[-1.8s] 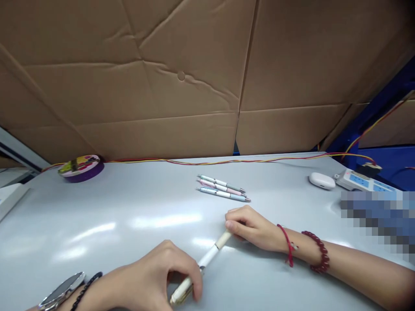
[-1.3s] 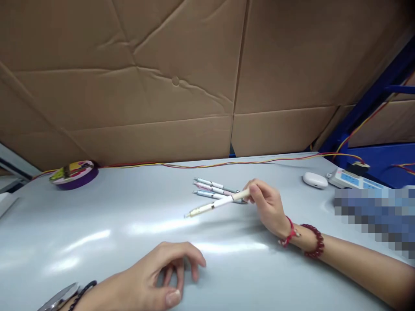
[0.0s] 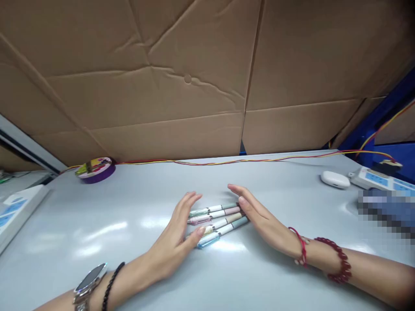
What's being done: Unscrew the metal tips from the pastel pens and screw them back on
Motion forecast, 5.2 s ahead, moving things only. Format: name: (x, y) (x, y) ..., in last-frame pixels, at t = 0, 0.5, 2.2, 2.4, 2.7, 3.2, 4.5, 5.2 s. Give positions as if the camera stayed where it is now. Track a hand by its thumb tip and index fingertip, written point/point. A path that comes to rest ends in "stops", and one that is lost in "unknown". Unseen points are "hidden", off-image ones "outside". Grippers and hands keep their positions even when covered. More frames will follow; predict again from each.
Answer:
cream and white pen: (217, 225) (212, 234) stops
blue and white pen: (223, 231) (213, 242) (209, 279) (209, 278) (211, 275) (210, 264) (201, 253) (201, 262)
pink and white pen: (215, 215) (210, 221) stops
green and white pen: (213, 209) (203, 203) stops
metal pen tip: (246, 219) (243, 229) (248, 273) (247, 265) (246, 262) (244, 257) (233, 233) (233, 235)
metal pen tip: hidden (240, 225) (239, 235) (239, 235) (239, 235) (239, 235) hidden hidden
left hand: (201, 225)/(200, 197) (205, 252)/(210, 221) (219, 285)/(207, 291) (215, 270)/(210, 289) (216, 270)/(203, 287) (216, 262)/(203, 281) (209, 255)/(215, 232) (199, 295)/(231, 282)
right hand: (238, 199)/(228, 189) (244, 212)/(231, 196) (251, 289)/(260, 285) (248, 284)/(246, 274) (244, 268)/(259, 276) (244, 260)/(251, 263) (235, 236)/(229, 237) (229, 239)/(229, 239)

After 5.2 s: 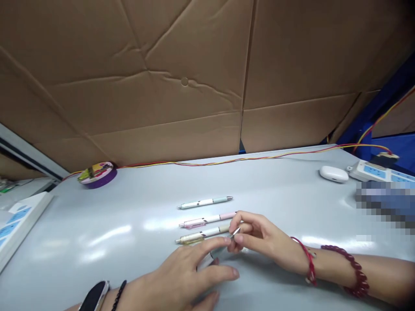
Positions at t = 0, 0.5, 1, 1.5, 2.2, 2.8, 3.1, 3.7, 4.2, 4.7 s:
metal pen tip: (236, 232) (234, 235) (235, 228) (235, 226) (236, 227) (233, 242) (233, 244) (233, 246) (239, 238) hidden
left hand: (205, 292)/(236, 277) (197, 275)/(222, 283) (192, 277)/(212, 285) (193, 274)/(210, 285) (192, 275)/(218, 280) (199, 290)/(220, 287) (205, 268)/(216, 272) (199, 276)/(211, 283) (196, 281)/(204, 286) (190, 280)/(208, 282)
right hand: (232, 236)/(232, 236) (233, 238)/(234, 242) (233, 227)/(234, 230) (235, 220)/(237, 226) (233, 229)/(233, 230) (231, 246)/(231, 245) (232, 247)/(231, 246) (231, 250)/(234, 251) (237, 241)/(241, 243) (242, 232)/(237, 236)

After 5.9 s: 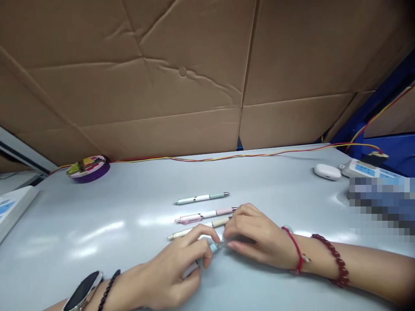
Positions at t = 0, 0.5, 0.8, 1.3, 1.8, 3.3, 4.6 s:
cream and white pen: (196, 230) (196, 230) (196, 230) (207, 223) (211, 203) (222, 282) (205, 260)
blue and white pen: (202, 257) (212, 269) (206, 260) (197, 245) (195, 228) (182, 227) (182, 227)
pink and white pen: (206, 215) (206, 215) (206, 215) (205, 214) (209, 203) stops
metal pen tip: hidden (233, 218) (233, 218) hidden hidden (236, 269) (236, 253)
left hand: (190, 275)/(206, 274) (204, 278)/(204, 285) unknown
right hand: (232, 240)/(226, 240) (230, 252)/(228, 258) (241, 281)/(230, 266) (234, 216)/(232, 217) (239, 196)/(248, 210) (241, 283)/(249, 277) (238, 260)/(245, 261)

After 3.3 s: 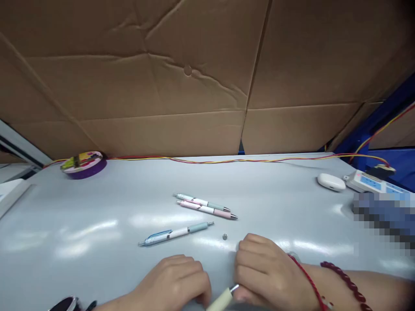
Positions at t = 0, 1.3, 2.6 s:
cream and white pen: (219, 303) (200, 275) (197, 275)
metal pen tip: (234, 288) (235, 269) (242, 261)
left hand: outside (209, 284)/(217, 282) (200, 282)/(232, 269)
right hand: (239, 305)/(247, 295) (236, 276)/(243, 276) (247, 269)/(241, 268)

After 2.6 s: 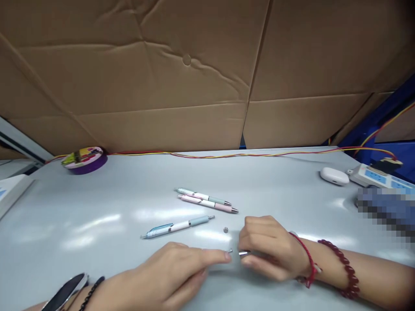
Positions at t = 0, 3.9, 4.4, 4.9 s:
cream and white pen: (198, 266) (182, 230) stops
pink and white pen: (207, 204) (191, 276) (194, 264) (196, 267)
metal pen tip: (243, 253) (237, 234) stops
metal pen tip: (235, 211) hidden (225, 244) (228, 254)
left hand: (201, 273)/(233, 261) (206, 277)/(201, 283) (208, 264)/(201, 273) (204, 274)/(199, 277)
right hand: (248, 261)/(242, 260) outside (210, 296)/(219, 298) (210, 280)/(219, 282)

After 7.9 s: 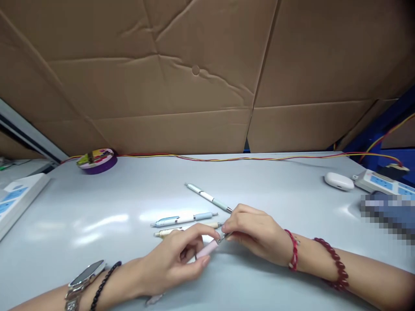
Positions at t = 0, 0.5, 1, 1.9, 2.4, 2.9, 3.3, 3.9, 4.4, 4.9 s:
pink and white pen: (194, 259) (195, 260) (194, 258) (196, 270) (194, 236) (185, 236) stops
green and white pen: (207, 197) (207, 197) (207, 197) (207, 197) (207, 197) (208, 196) (217, 187) (206, 267) (207, 262) (210, 268)
metal pen tip: (228, 235) (247, 211) (246, 212) stops
left hand: (205, 259)/(218, 243) (203, 260)/(216, 245) (202, 260)/(215, 233) (206, 272)/(216, 247) (207, 287)/(214, 287) (205, 250)/(213, 255) (209, 297)/(212, 302) (217, 283)/(207, 273) (215, 265)/(198, 276) (215, 277)/(197, 279)
right hand: (231, 235)/(223, 237) (250, 213)/(251, 218) (244, 216)/(234, 211) (223, 251)/(221, 253) (225, 239)/(214, 241) (228, 209)/(229, 206) (237, 183)/(243, 195) (242, 255)/(248, 263) (239, 251)/(236, 233) (245, 257)/(247, 265)

